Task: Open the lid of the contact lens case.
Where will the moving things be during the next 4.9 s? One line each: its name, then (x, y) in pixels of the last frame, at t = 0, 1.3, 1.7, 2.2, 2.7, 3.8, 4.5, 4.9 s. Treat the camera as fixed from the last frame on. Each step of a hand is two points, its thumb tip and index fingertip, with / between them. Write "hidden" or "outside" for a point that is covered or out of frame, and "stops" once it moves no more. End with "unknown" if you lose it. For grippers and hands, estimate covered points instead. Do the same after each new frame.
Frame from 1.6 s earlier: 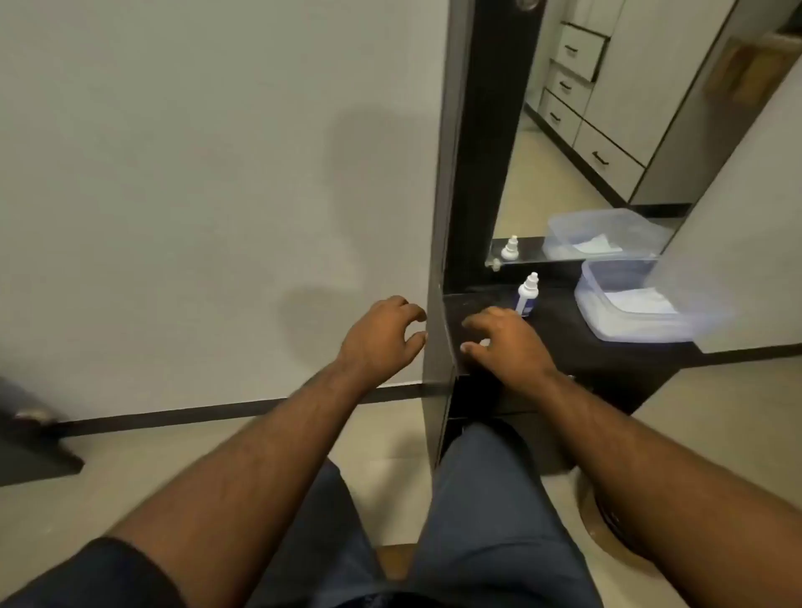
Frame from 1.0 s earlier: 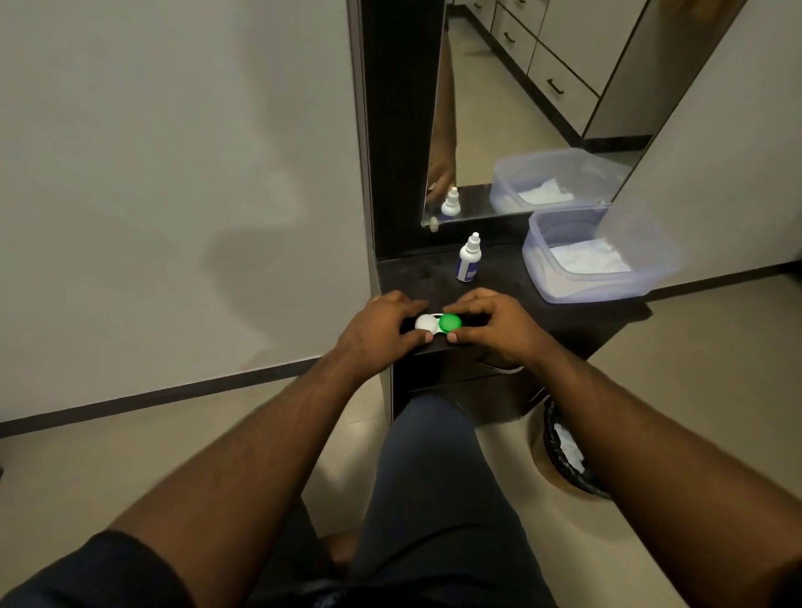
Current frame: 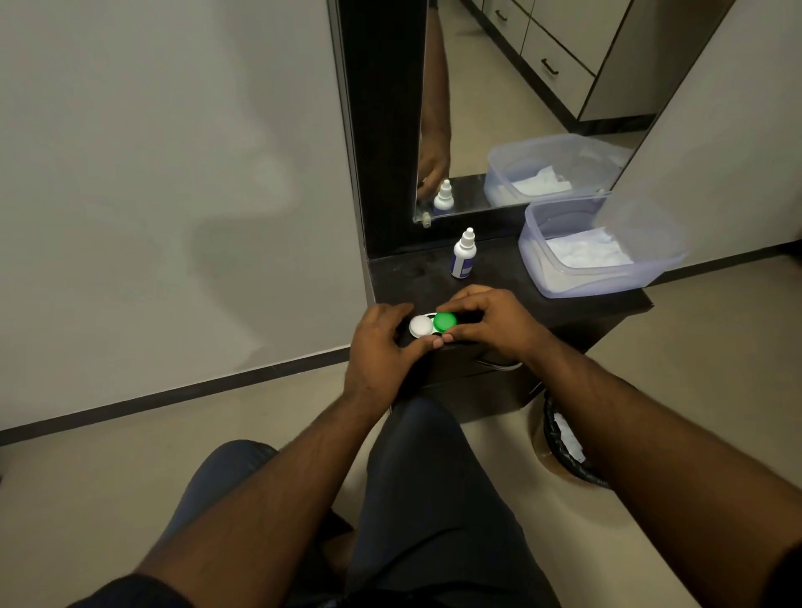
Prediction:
clear round lens case lid: (421, 326) (419, 320) (411, 291) (414, 298) stops
green round lens case lid: (445, 322) (443, 321) (444, 322) (443, 324) (442, 324) (443, 324) (448, 320) (446, 292)
left hand: (440, 337)/(414, 303) (428, 319)/(420, 304) (409, 269)/(405, 283) (442, 347)/(424, 312) (434, 341)/(420, 317) stops
right hand: (446, 338)/(437, 309) (446, 340)/(437, 309) (445, 341)/(436, 311) (446, 342)/(436, 311) (441, 343)/(438, 314) (453, 342)/(428, 304) (447, 336)/(433, 311) (453, 307)/(446, 290)

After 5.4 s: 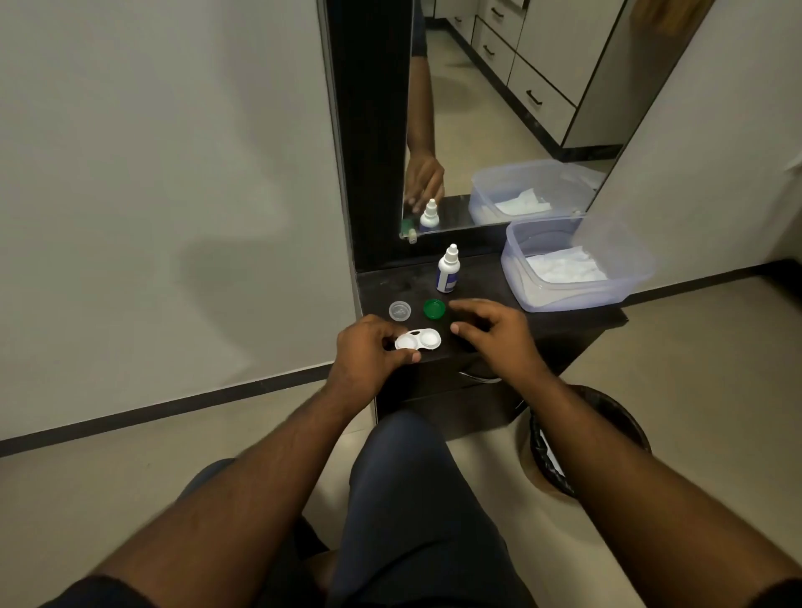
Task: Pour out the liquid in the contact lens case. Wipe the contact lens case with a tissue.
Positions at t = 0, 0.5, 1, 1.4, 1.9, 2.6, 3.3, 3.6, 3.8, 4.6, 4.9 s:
white contact lens case: (417, 340) (504, 337) (667, 367) (685, 389) (655, 370) (661, 365) (504, 347) (476, 336) (482, 328) stops
white tissue: (566, 266) (566, 266) (566, 266) (566, 266) (566, 266) (566, 266) (566, 266) (566, 266) (566, 266) (547, 269) (540, 266)
left hand: (419, 355)/(407, 334) (504, 354)/(501, 326) (586, 349)/(596, 322) (567, 333)/(579, 320) (570, 335)/(580, 321) (565, 332)/(573, 318) (497, 329)/(500, 333) (466, 330)/(468, 332) (473, 322)/(469, 328) (467, 318)/(467, 323) (466, 318)/(465, 324)
right hand: (453, 330)/(449, 301) (512, 358)/(517, 323) (668, 385)/(685, 367) (671, 394)/(682, 372) (661, 377)/(646, 353) (677, 365)/(660, 345) (517, 367)/(514, 330) (492, 347)/(490, 314) (554, 254)/(552, 245) (554, 271)/(549, 261) (539, 279)/(533, 259)

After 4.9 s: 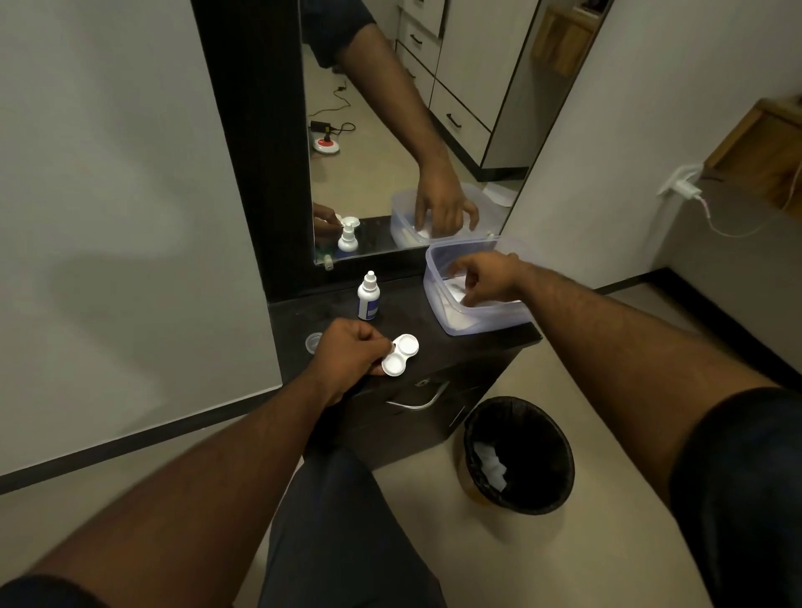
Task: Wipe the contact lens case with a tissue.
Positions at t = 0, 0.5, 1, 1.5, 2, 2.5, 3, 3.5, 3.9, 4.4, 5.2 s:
white contact lens case: (400, 355) (393, 358) (347, 366) (340, 374) stops
white tissue: (460, 290) (465, 277) (444, 291) (370, 374) (348, 408) (358, 426) (361, 427) (383, 395) (376, 406) (338, 375) (377, 424)
left hand: (389, 347)/(387, 354) (380, 357)/(382, 362) (336, 359)/(342, 360) (336, 369)/(340, 364) (333, 368)/(334, 371) stops
right hand: (460, 302)/(453, 282) (478, 273)/(469, 267) (445, 258)/(446, 247) (363, 351)/(361, 340) (343, 404)/(331, 383) (348, 389)/(327, 379) (352, 392)/(332, 383) (378, 354)/(366, 349) (359, 369)/(353, 352) (360, 400)/(335, 384) (379, 378)/(370, 368)

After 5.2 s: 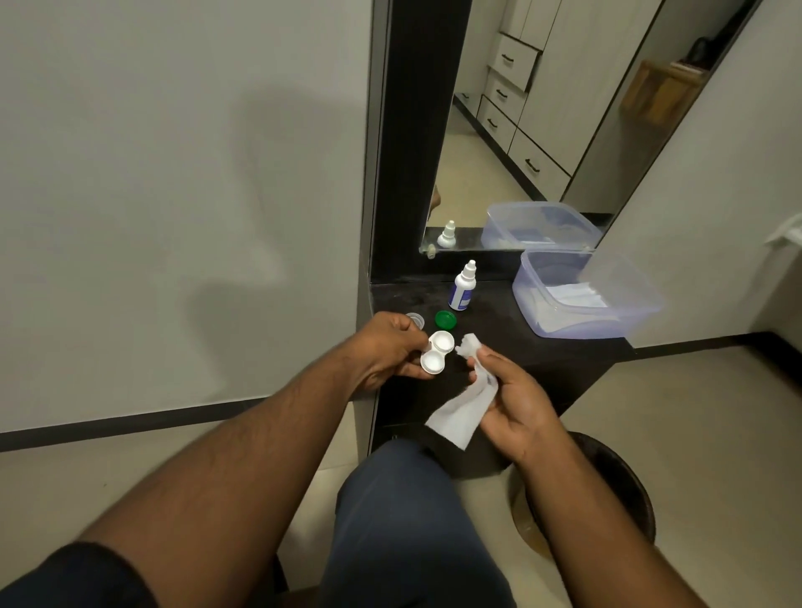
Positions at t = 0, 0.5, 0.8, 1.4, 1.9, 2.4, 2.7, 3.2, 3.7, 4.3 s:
white tissue: (469, 399) (430, 362) (425, 361) (493, 303) (429, 416) (432, 366) (426, 367) (441, 390) (458, 414) (442, 360)
right hand: (475, 354)/(467, 345) (434, 358)/(435, 349) (422, 361)/(416, 347) (471, 361)/(452, 353) (431, 368)/(417, 363) (431, 360)/(432, 353) (425, 361)/(419, 357) (424, 369)/(428, 368) (437, 354)/(432, 367) (439, 359)/(437, 348)

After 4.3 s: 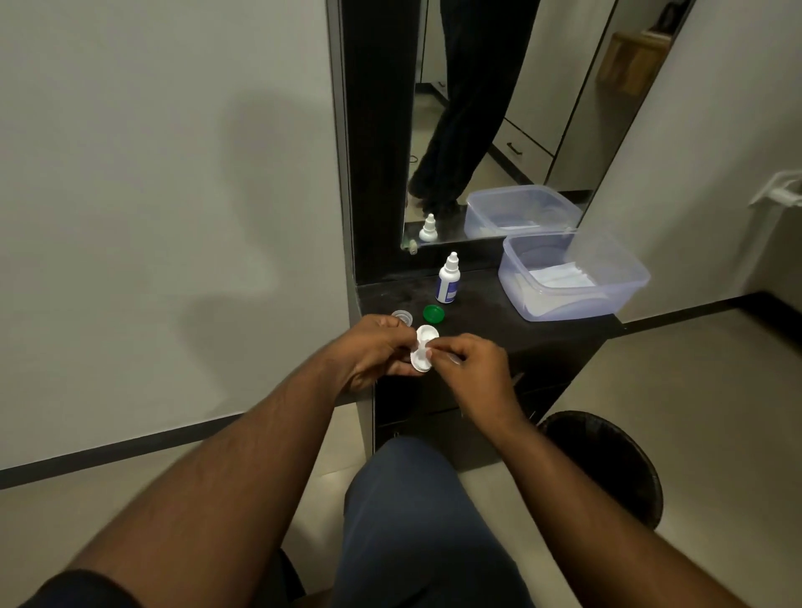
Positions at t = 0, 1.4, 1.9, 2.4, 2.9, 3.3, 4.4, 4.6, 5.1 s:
white tissue: (431, 353) (447, 390) (442, 402) (439, 407) (431, 408) (432, 380) (434, 361) (433, 376) (431, 417)
right hand: (429, 352)/(426, 342) (437, 352)/(433, 349) (440, 366)/(434, 362) (439, 367)/(436, 366) (430, 380)/(428, 380) (419, 370)/(419, 366) (445, 375)/(448, 374) (457, 377)/(446, 367) (431, 367)/(429, 361)

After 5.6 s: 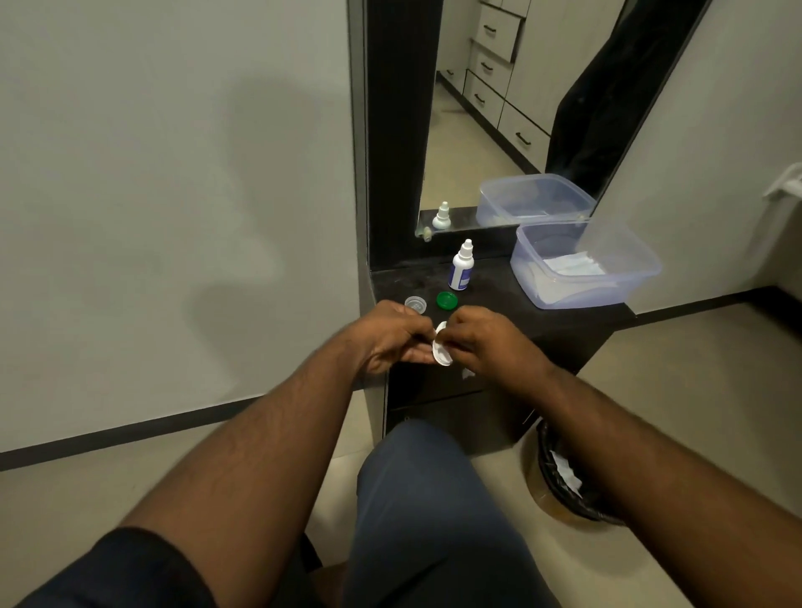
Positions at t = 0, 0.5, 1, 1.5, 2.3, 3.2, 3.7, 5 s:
white tissue: (459, 365) (461, 383) (477, 389) (477, 380) (487, 367) (454, 338) (489, 364) (452, 336)
left hand: (434, 337)/(440, 337) (431, 338)/(437, 338) (433, 337)/(435, 337) (434, 337)/(437, 336) (443, 327)/(444, 335) stops
right hand: (447, 352)/(439, 342) (435, 340)/(435, 335) (443, 368)/(431, 361) (475, 341)/(468, 331) (476, 326)/(476, 317) (477, 358)/(460, 336) (486, 328)/(478, 322) (469, 350)/(451, 330)

